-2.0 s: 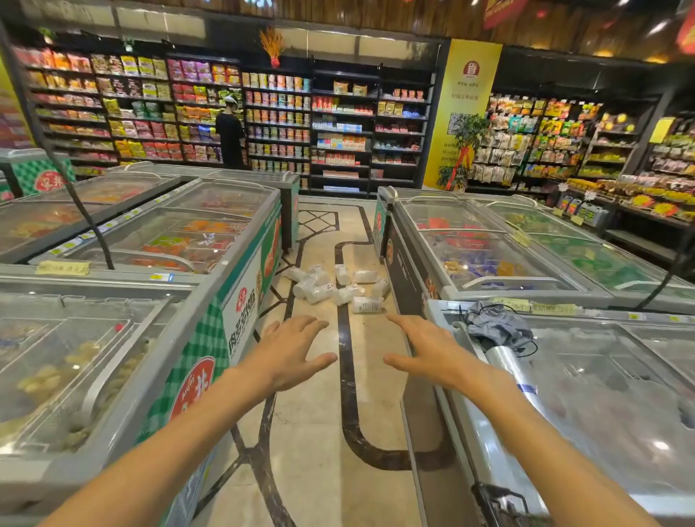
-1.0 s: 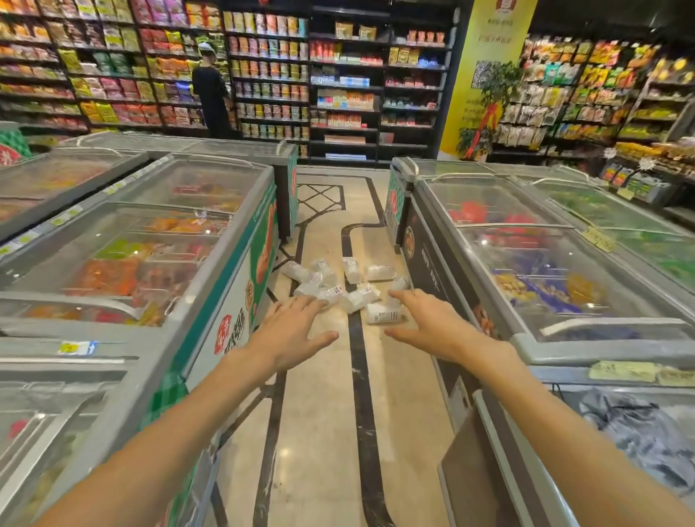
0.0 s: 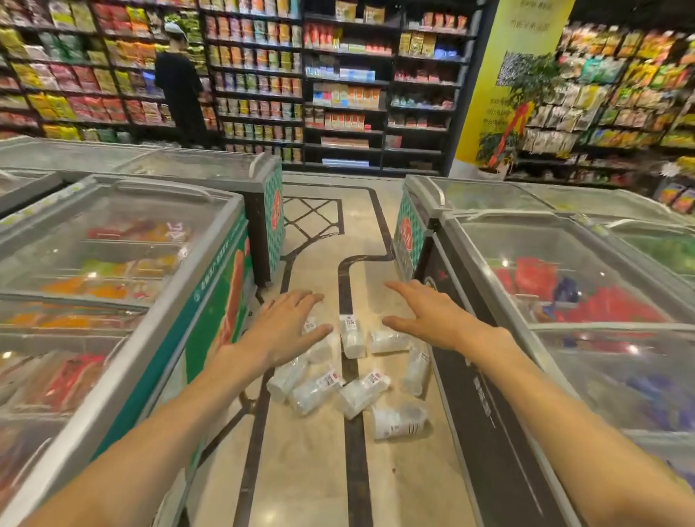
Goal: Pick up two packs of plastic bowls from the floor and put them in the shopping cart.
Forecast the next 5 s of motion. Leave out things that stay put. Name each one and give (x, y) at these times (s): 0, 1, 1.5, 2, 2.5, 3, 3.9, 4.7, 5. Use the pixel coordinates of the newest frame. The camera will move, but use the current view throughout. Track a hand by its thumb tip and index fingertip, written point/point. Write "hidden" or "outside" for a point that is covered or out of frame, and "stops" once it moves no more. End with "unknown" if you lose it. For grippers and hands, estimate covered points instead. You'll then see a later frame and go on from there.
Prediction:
clear pack of plastic bowls: (288, 377) (288, 377) (288, 377) (290, 370) (286, 374) (274, 374) (278, 358) (328, 216) (369, 167)
clear pack of plastic bowls: (316, 392) (316, 392) (316, 392) (316, 392) (316, 392) (315, 388) (317, 370) (366, 229) (412, 184)
left hand: (333, 323)/(323, 290) (308, 228)/(300, 224) (299, 306)/(289, 297) (301, 366)/(286, 350) (296, 372)/(284, 352) (285, 367)/(269, 352) (287, 350)/(274, 335) (335, 215)/(321, 195) (371, 172)/(363, 150)
right hand: (383, 317)/(387, 278) (332, 228)/(335, 220) (318, 288)/(322, 283) (316, 343)/(321, 339) (316, 350)/(323, 348) (306, 361)/(328, 377) (309, 346)/(332, 352) (357, 216)/(383, 209) (401, 172)/(436, 161)

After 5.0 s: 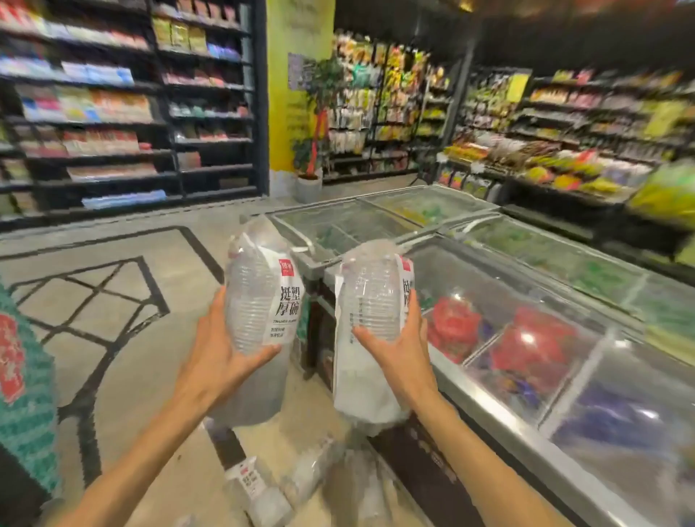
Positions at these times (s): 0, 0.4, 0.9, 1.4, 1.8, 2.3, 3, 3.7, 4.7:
clear pack of plastic bowls: (258, 321) (626, 371) hidden hidden hidden hidden hidden hidden hidden
clear pack of plastic bowls: (371, 331) outside hidden hidden hidden hidden hidden hidden hidden
left hand: (281, 346)/(226, 283) (680, 437)/(597, 293) unknown
right hand: (354, 328)/(414, 281) outside unknown

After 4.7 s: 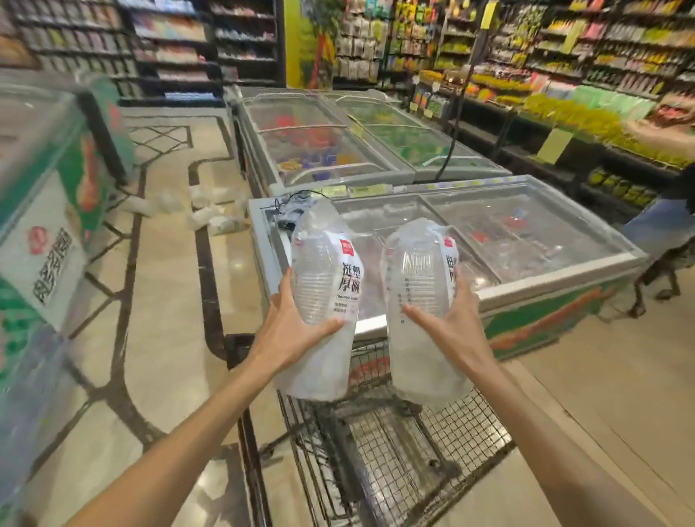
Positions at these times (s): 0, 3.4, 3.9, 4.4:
clear pack of plastic bowls: (321, 301) (366, 386) (363, 417) (362, 427)
clear pack of plastic bowls: (424, 312) (397, 404) stops
left hand: (350, 324)/(296, 265) (310, 402)/(296, 411) (342, 399)/(314, 395) (350, 416)/(324, 419)
right hand: (397, 307)/(460, 256) (356, 403)/(376, 361) (349, 436)/(369, 397) (344, 447)/(365, 413)

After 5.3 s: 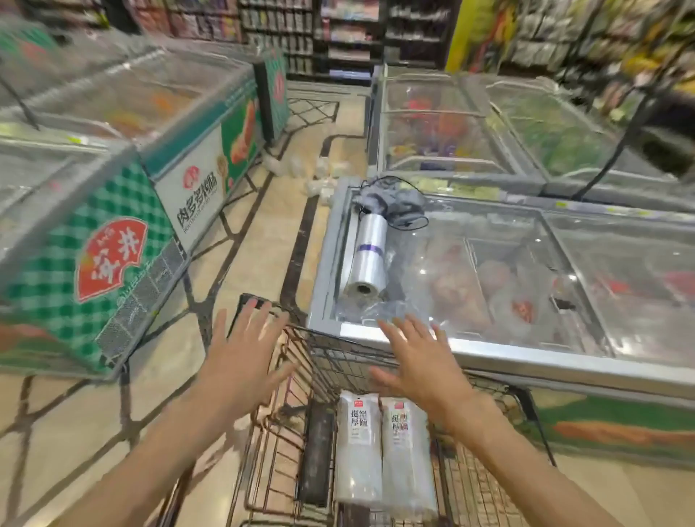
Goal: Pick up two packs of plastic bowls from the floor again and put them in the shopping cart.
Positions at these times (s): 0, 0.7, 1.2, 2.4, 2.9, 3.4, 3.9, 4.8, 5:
left hand: (300, 353)/(286, 307) (6, 261)/(22, 215) (38, 166)/(65, 139) (207, 47)/(211, 45) (230, 49)/(226, 43) (245, 53)/(241, 52) (265, 78)/(260, 77) (278, 156)/(264, 157) (277, 159)/(263, 158)
right hand: (365, 364)/(379, 314) (96, 247)/(128, 196) (112, 172)/(140, 137) (233, 51)/(244, 42) (248, 46)/(257, 36) (257, 52)/(263, 44) (276, 72)/(284, 72) (286, 148)/(293, 145) (287, 150)/(293, 148)

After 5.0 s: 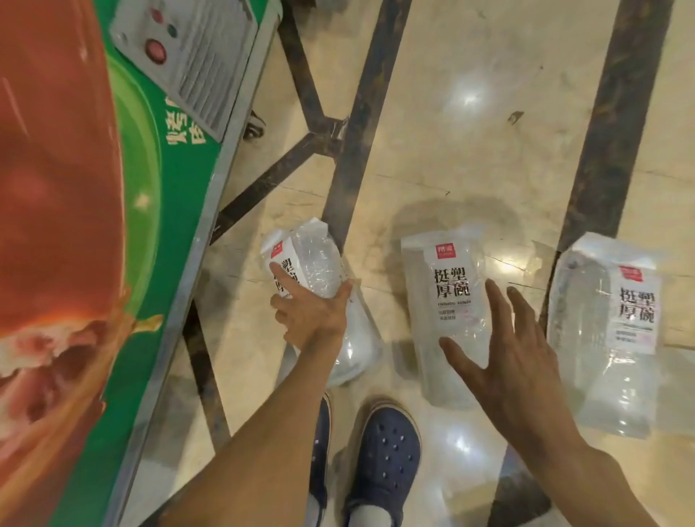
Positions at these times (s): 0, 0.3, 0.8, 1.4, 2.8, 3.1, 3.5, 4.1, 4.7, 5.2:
clear pack of plastic bowls: (324, 301) (306, 313) (292, 316) (294, 310) hidden hidden hidden hidden hidden hidden
left hand: (353, 280)/(272, 269) (340, 300)/(264, 263) (332, 312)/(268, 266) (340, 310)/(277, 250) unknown
right hand: (443, 341)/(493, 282) (439, 338)/(508, 277) (399, 326)/(471, 271) (423, 326)/(487, 262) unknown

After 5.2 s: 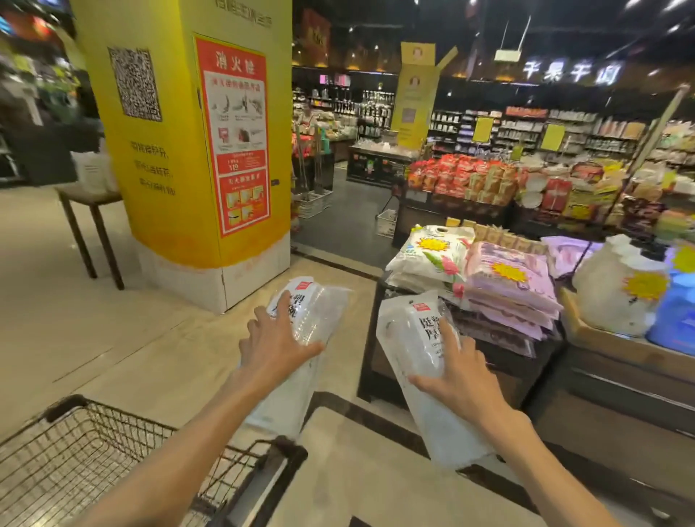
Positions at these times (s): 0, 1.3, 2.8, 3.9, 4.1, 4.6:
clear pack of plastic bowls: (295, 353) (64, 404) (95, 525) (15, 448) (9, 449) (10, 480)
clear pack of plastic bowls: (431, 375) (120, 303) (38, 511) stops
left hand: (327, 342)/(284, 291) (62, 370)/outside (99, 484)/outside outside outside outside
right hand: (407, 373)/(444, 316) (111, 319)/(66, 284) outside outside (9, 365)/outside (27, 368)/(32, 384)

